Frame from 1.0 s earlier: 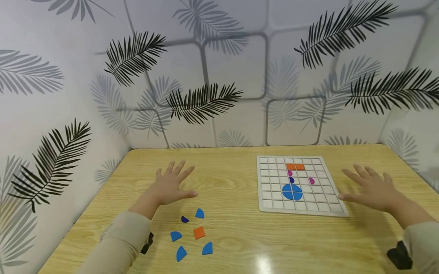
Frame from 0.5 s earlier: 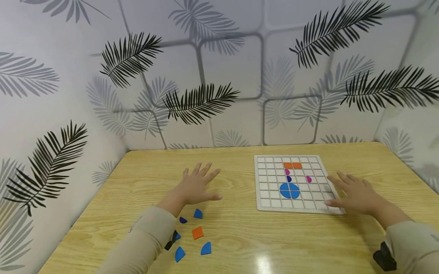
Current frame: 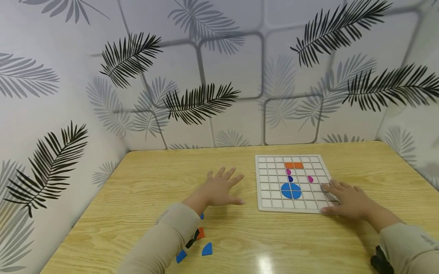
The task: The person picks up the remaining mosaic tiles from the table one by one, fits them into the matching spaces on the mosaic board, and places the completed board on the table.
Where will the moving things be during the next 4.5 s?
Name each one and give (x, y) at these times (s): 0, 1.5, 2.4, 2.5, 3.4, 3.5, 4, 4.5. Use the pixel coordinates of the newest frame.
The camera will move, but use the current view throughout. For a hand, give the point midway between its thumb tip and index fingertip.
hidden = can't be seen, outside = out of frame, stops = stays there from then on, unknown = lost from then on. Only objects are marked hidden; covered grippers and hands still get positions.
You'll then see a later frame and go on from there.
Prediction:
white grid mosaic board: (297, 182) (297, 182) (284, 185) (282, 186) (267, 191) (266, 191) (261, 193) (262, 192)
right hand: (314, 192) (315, 196) (305, 198) (304, 198) (294, 202) (293, 202) (294, 205) (296, 206)

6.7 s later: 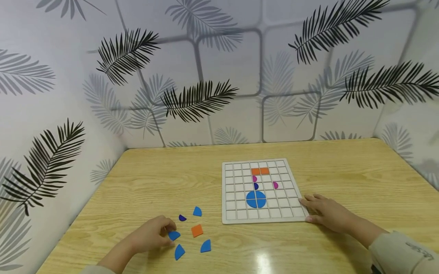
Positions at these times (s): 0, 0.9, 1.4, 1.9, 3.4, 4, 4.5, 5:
blue quarter-circle tile: (174, 235) (174, 237) (174, 236) (179, 225) (241, 209) (259, 204) (271, 203) (280, 202)
left hand: (182, 228) (180, 229) (181, 226) (186, 216) (242, 199) (258, 196) (270, 194) (278, 194)

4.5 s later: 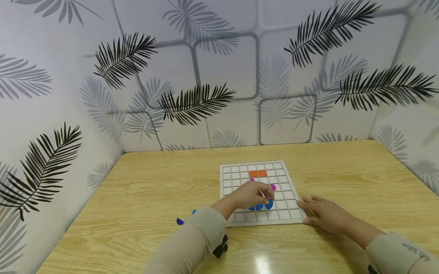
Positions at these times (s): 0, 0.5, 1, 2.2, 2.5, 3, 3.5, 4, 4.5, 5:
blue quarter-circle tile: (269, 205) (277, 204) stops
left hand: (268, 196) (276, 196) (280, 195) (280, 196) (279, 196) (278, 197) (277, 195) (273, 194) (260, 196) (240, 194)

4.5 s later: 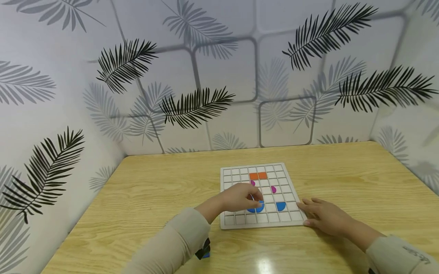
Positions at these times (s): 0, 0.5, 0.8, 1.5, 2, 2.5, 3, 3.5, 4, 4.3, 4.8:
blue quarter-circle tile: (195, 218) (195, 218) (195, 218) (195, 218) (195, 218) (197, 217) (196, 216) (196, 216) (198, 210) (204, 208) (215, 205)
left hand: (260, 198) (239, 196) (228, 197) (206, 202) (200, 206) (200, 209) (200, 209) (201, 210) (203, 204) (210, 201) (221, 199)

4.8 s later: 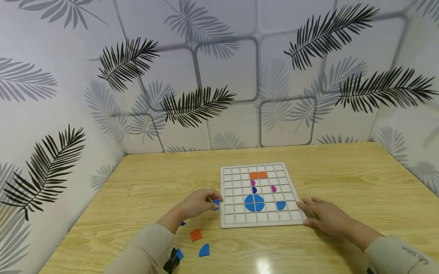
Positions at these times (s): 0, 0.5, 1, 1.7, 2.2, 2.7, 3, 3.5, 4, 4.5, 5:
blue quarter-circle tile: (216, 204) (231, 205) (247, 202) (260, 203) (271, 205) (273, 206) stops
left hand: (221, 198) (234, 196) (247, 195) (259, 195) (269, 197) (271, 198) (272, 198) stops

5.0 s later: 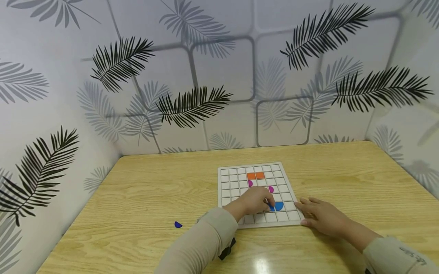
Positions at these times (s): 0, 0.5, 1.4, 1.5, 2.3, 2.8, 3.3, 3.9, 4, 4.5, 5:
blue quarter-circle tile: hidden hidden hidden hidden (175, 260) (175, 260) (175, 260) (177, 256) (176, 255) (177, 247) (186, 225)
left hand: (268, 202) (267, 200) (244, 200) (240, 200) (206, 220) (191, 237) (188, 245) (186, 246) (186, 246) (186, 239) (194, 217)

